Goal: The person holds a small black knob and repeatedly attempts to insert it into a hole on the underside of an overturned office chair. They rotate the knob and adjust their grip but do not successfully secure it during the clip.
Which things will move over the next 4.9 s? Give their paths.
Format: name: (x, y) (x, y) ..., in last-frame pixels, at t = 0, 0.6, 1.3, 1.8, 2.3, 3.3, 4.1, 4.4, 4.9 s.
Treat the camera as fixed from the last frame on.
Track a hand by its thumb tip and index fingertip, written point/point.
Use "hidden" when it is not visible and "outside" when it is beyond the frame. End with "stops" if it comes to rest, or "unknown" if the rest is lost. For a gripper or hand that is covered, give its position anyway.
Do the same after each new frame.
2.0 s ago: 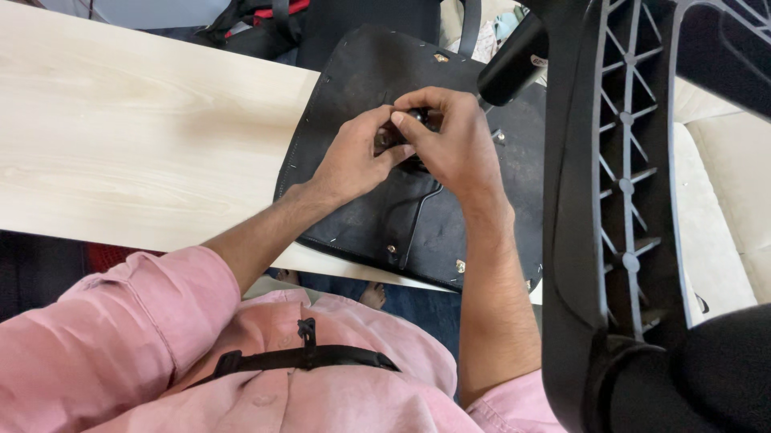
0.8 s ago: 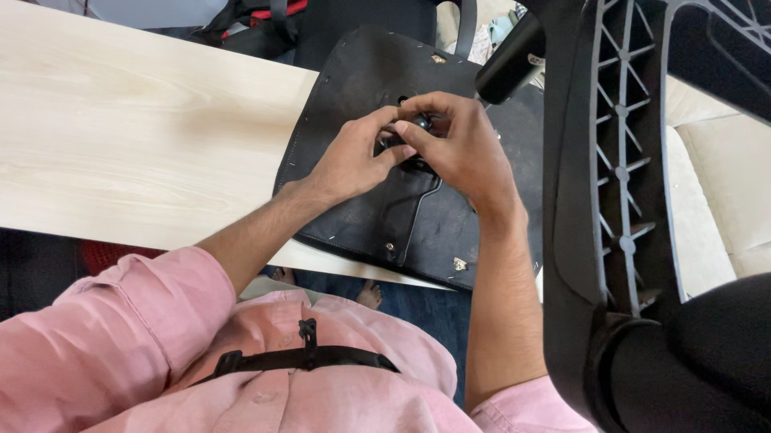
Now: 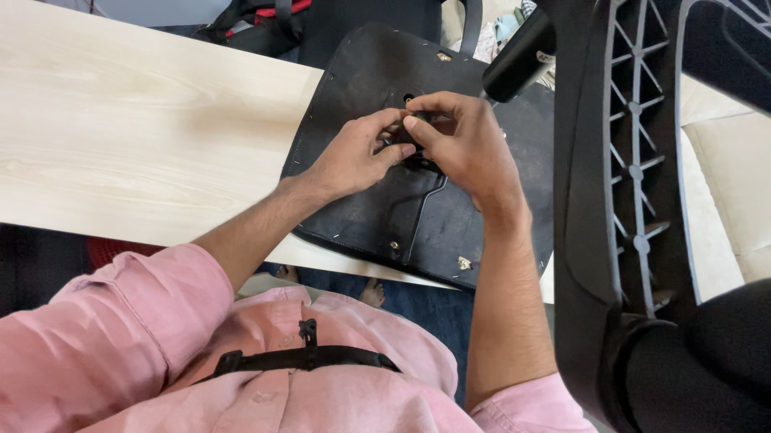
left hand: (418, 150)/(420, 121) (423, 153)/(415, 118) (426, 162)/(419, 106) (421, 153)/(415, 101) (419, 147)/(418, 94) (420, 144)/(419, 97) (423, 144)/(417, 92) (427, 153)/(417, 99) (421, 146)/(422, 89)
right hand: (403, 119)/(405, 105) (406, 121)/(418, 126) (411, 125)/(423, 127) (410, 127)/(417, 119) (409, 122)/(408, 105) (405, 118)/(411, 107) (409, 119)/(415, 104) (407, 117)/(416, 115) (410, 117)/(415, 106)

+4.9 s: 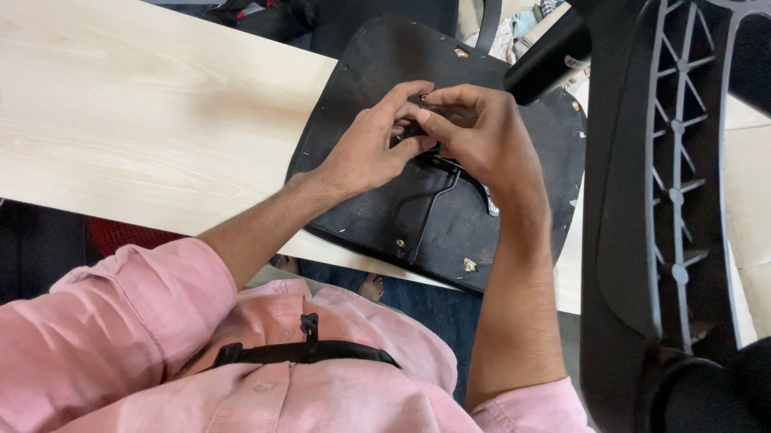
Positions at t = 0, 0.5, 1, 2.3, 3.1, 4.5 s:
left hand: (430, 143)/(432, 85) (435, 150)/(430, 84) (432, 155)/(426, 93) (431, 144)/(429, 91) (429, 139)/(427, 91) (436, 165)/(423, 98)
right hand: (421, 113)/(426, 102) (426, 116)/(430, 106) (427, 121)/(436, 118) (427, 111)/(435, 112) (419, 115)/(424, 106) (424, 130)/(436, 128)

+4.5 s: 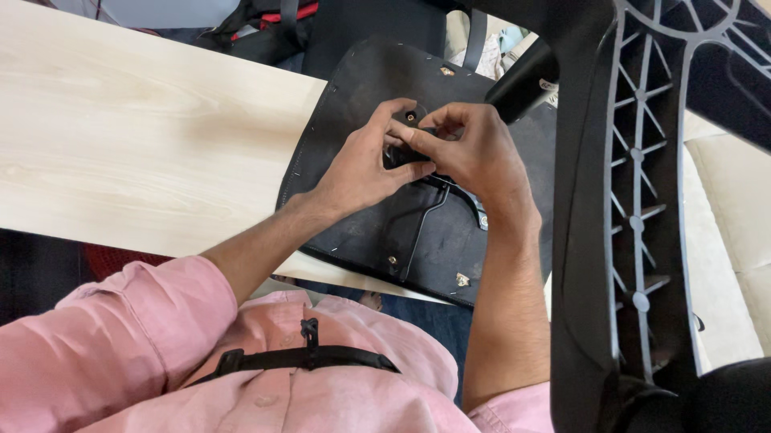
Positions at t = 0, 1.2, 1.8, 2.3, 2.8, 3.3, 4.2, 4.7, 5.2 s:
black tool with round knob handle: (408, 148) (396, 168) (378, 170) (360, 179) (356, 172) (368, 175) (380, 172) (377, 166) (380, 166)
left hand: (427, 170)/(412, 105) (401, 196)/(391, 149) (384, 198)/(378, 168) (359, 209)/(357, 190) (367, 195)/(368, 167) (373, 200)/(373, 168) (381, 199)/(377, 175) (379, 194)/(383, 153) (378, 201)/(375, 159)
right hand: (414, 137)/(426, 134) (378, 177)/(382, 160) (364, 182)/(370, 161) (360, 195)/(352, 168) (362, 186)/(345, 146) (358, 182)/(352, 168) (368, 183)/(381, 171) (357, 178)/(350, 152) (373, 176)/(379, 160)

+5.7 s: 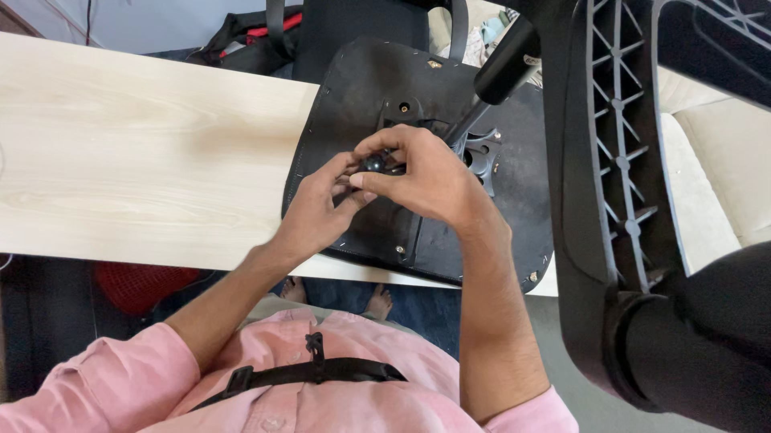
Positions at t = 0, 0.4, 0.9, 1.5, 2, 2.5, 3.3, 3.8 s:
right hand: (354, 179)/(358, 151) (358, 180)/(350, 152) (365, 176)/(360, 156) (362, 181)/(349, 158) (369, 180)/(372, 162) (364, 188)/(369, 165) (353, 183)/(349, 161) (363, 185)/(356, 167)

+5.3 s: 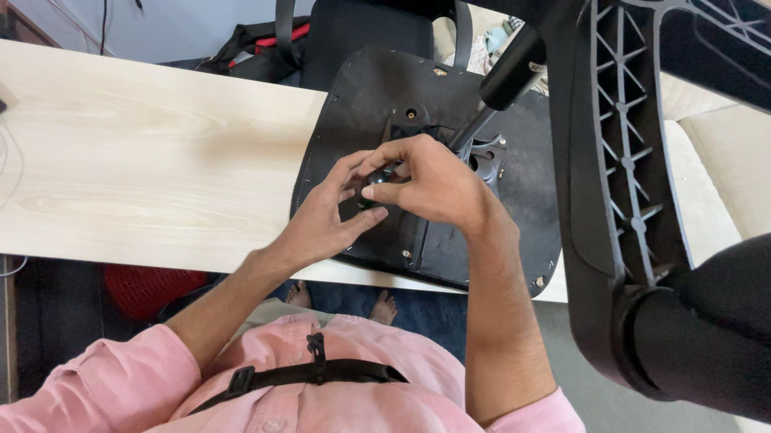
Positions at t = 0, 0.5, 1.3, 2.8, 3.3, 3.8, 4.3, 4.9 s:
black tool with round knob handle: (377, 180) (373, 181) (363, 183) (362, 181) (366, 183) (358, 178) stops
left hand: (386, 214)/(376, 155) (383, 211)/(372, 164) (370, 208)/(360, 167) (368, 211)/(368, 174) (364, 213)/(369, 176) (360, 203)/(363, 167) stops
right hand: (367, 195)/(362, 174) (368, 195)/(372, 175) (352, 199)/(367, 179) (349, 196)/(360, 178) (343, 191)/(352, 170) (342, 188)/(336, 161) (343, 185)/(339, 157) (345, 188)/(359, 168)

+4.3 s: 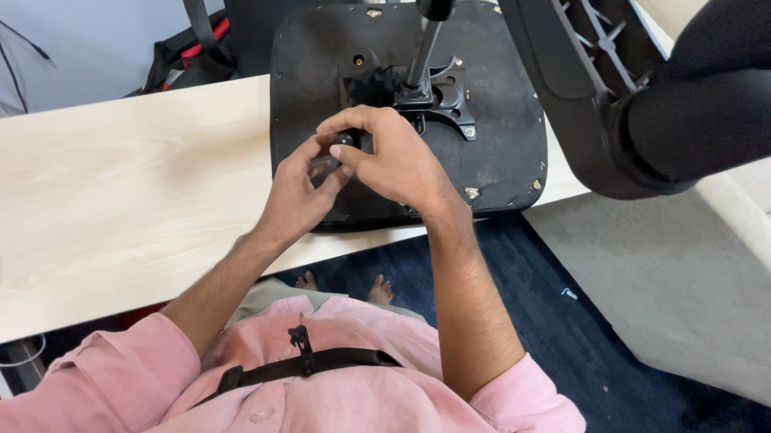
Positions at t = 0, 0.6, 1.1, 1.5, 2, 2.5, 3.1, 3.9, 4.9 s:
left hand: (352, 168)/(347, 139) (351, 172)/(345, 139) (354, 166)/(351, 134) (358, 166)/(353, 134) (365, 176)/(361, 146) (357, 166)/(355, 141) (357, 171)/(348, 134) (359, 170)/(353, 138) (366, 171)/(357, 141)
right hand: (329, 151)/(318, 125) (333, 155)/(341, 133) (327, 145)/(322, 113) (330, 142)/(325, 116) (340, 143)/(334, 124) (344, 145)/(334, 125) (331, 148)/(342, 132) (337, 150)/(344, 124) (340, 137)/(346, 128)

